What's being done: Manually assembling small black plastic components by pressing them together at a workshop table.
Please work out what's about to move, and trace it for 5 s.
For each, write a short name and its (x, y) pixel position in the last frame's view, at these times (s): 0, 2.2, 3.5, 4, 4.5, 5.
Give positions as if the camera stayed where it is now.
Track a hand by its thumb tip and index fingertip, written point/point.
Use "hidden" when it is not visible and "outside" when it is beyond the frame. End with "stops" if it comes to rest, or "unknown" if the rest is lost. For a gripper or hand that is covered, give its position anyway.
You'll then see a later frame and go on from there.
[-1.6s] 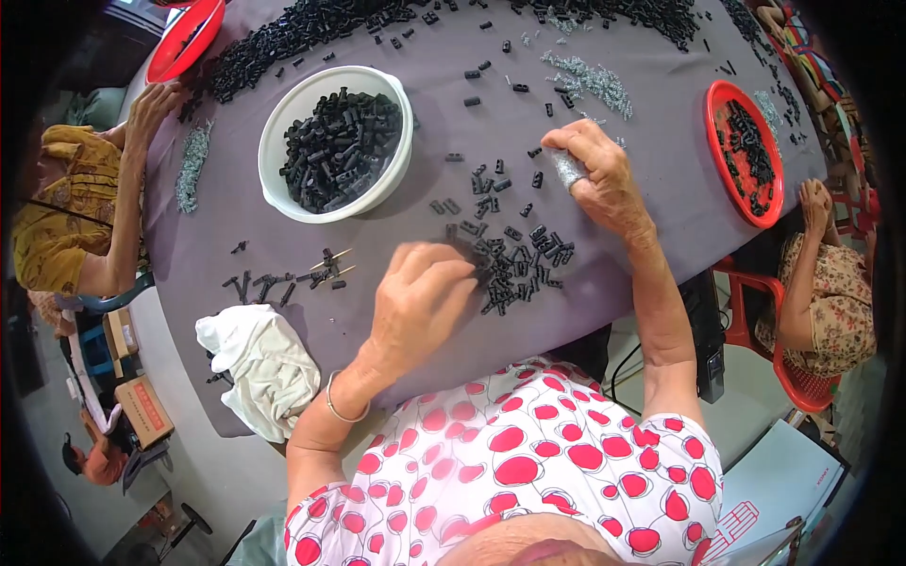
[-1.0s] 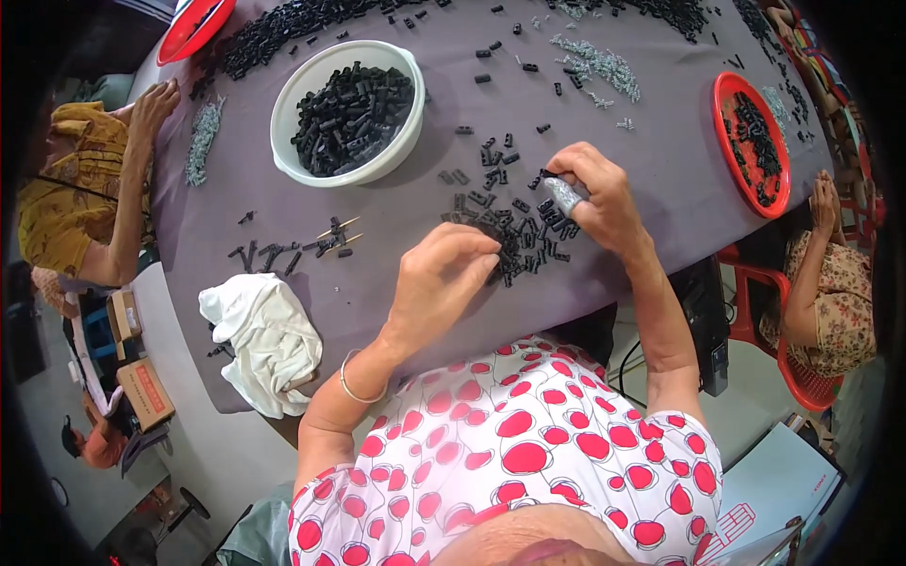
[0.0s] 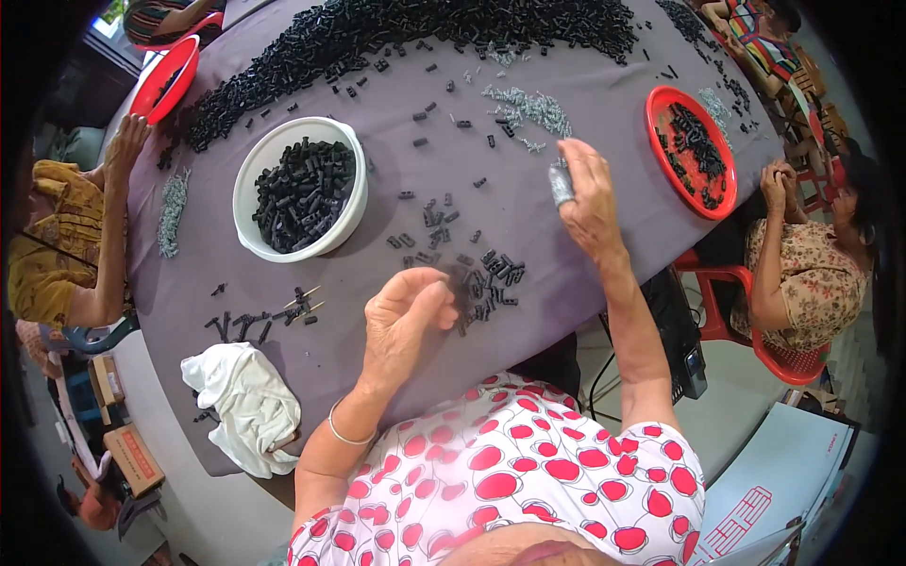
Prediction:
left hand: (433, 286)/(441, 279) (463, 315)/(460, 297) (459, 312)/(465, 304) (452, 305)/(461, 295) (456, 306)/(464, 294) (460, 311)/(470, 307)
right hand: (550, 175)/(555, 146) (499, 309)/(468, 279) (498, 239)/(470, 227) (491, 275)/(481, 255) (498, 302)/(478, 285) (504, 307)/(477, 294)

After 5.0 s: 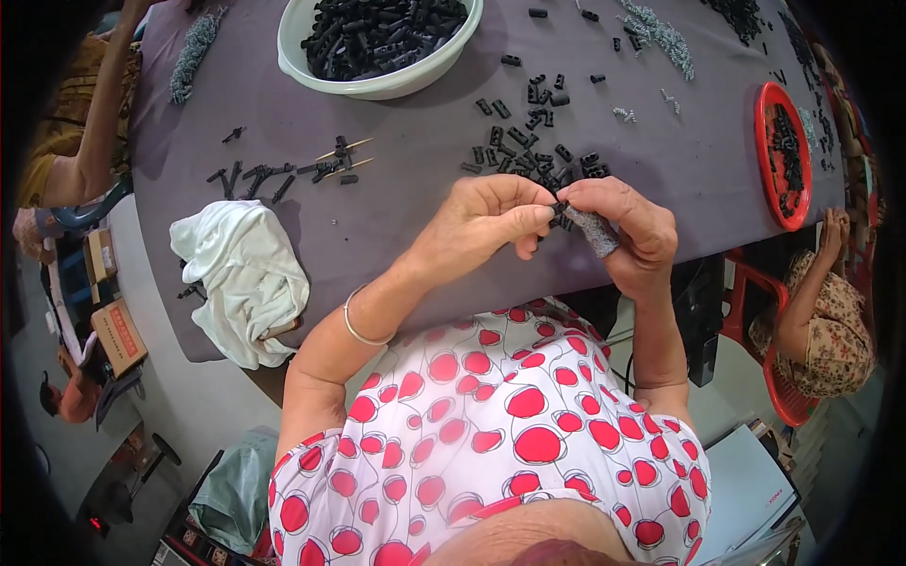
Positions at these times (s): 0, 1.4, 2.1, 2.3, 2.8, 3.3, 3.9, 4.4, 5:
small black plastic cylinder: (558, 208) (552, 204) (547, 194) (546, 194) (541, 193) (540, 215) (484, 133) hidden hidden
small cluster of grey springs: (624, 115) (624, 115) (624, 115) (624, 115) (624, 115) (624, 115) (613, 120) (603, 124) (580, 148)
left hand: (545, 212)/(552, 210) (529, 197)/(551, 197) (537, 199)/(541, 199) (535, 197)/(540, 202) (522, 190)/(533, 194) (524, 206)/(529, 206) (465, 145)/(458, 125) (463, 56)/(463, 29) (572, 161)/(571, 141)
right hand: (590, 223)/(575, 198) (535, 224)/(559, 185) (549, 232)/(551, 174) (546, 232)/(548, 173) (554, 227)/(563, 176) (528, 222)/(543, 186) (627, 132)/(621, 112) (609, 140)/(606, 126) (585, 158)/(572, 144)

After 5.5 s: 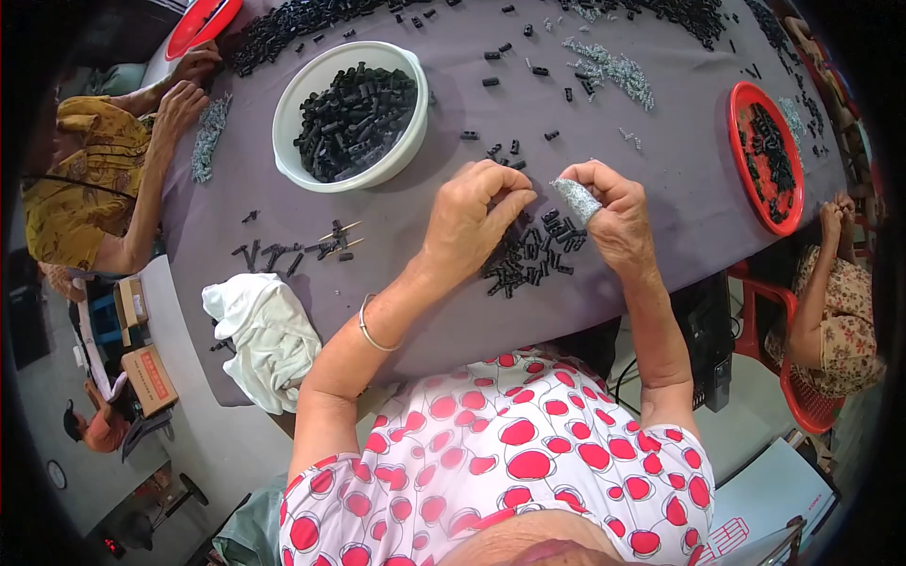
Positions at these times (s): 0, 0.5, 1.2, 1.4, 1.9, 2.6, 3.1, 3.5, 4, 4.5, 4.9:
small black plastic cylinder: hidden hidden hidden hidden (520, 152) (513, 202) (503, 221) (495, 236) (485, 225) (497, 228) (511, 230)
left hand: (524, 194)/(519, 186) (535, 195)/(530, 184) (479, 225)/(473, 211) (479, 231)/(473, 218) (477, 225)/(473, 214) (488, 227)/(488, 212) (502, 266)/(502, 261) (483, 239)/(493, 241) (473, 226)/(483, 229) (484, 232)/(491, 228) (493, 232)/(505, 232)
right hand: (562, 195)/(558, 183) (568, 192)/(567, 175) (577, 189)/(578, 171) (593, 174)/(579, 144) (547, 172)/(528, 156) (531, 219)/(519, 193) (522, 278)/(506, 253) (587, 181)/(580, 163) (554, 167)/(543, 158) (536, 235)/(521, 217) (546, 241)/(525, 216)

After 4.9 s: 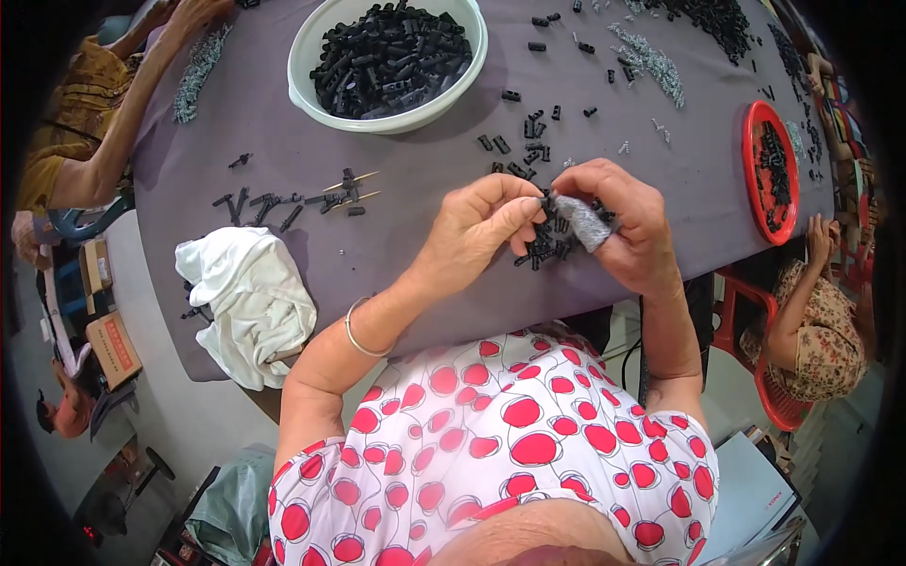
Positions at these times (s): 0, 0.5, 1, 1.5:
small black plastic cylinder: (546, 202) (544, 223) (543, 211) (541, 198)
left hand: (528, 202)/(536, 203) (528, 219)/(539, 222) (528, 205)/(537, 216) (524, 197)/(538, 200)
right hand: (579, 219)/(567, 190) (629, 152)/(616, 118) (603, 127)/(585, 109) (577, 189)/(572, 170)

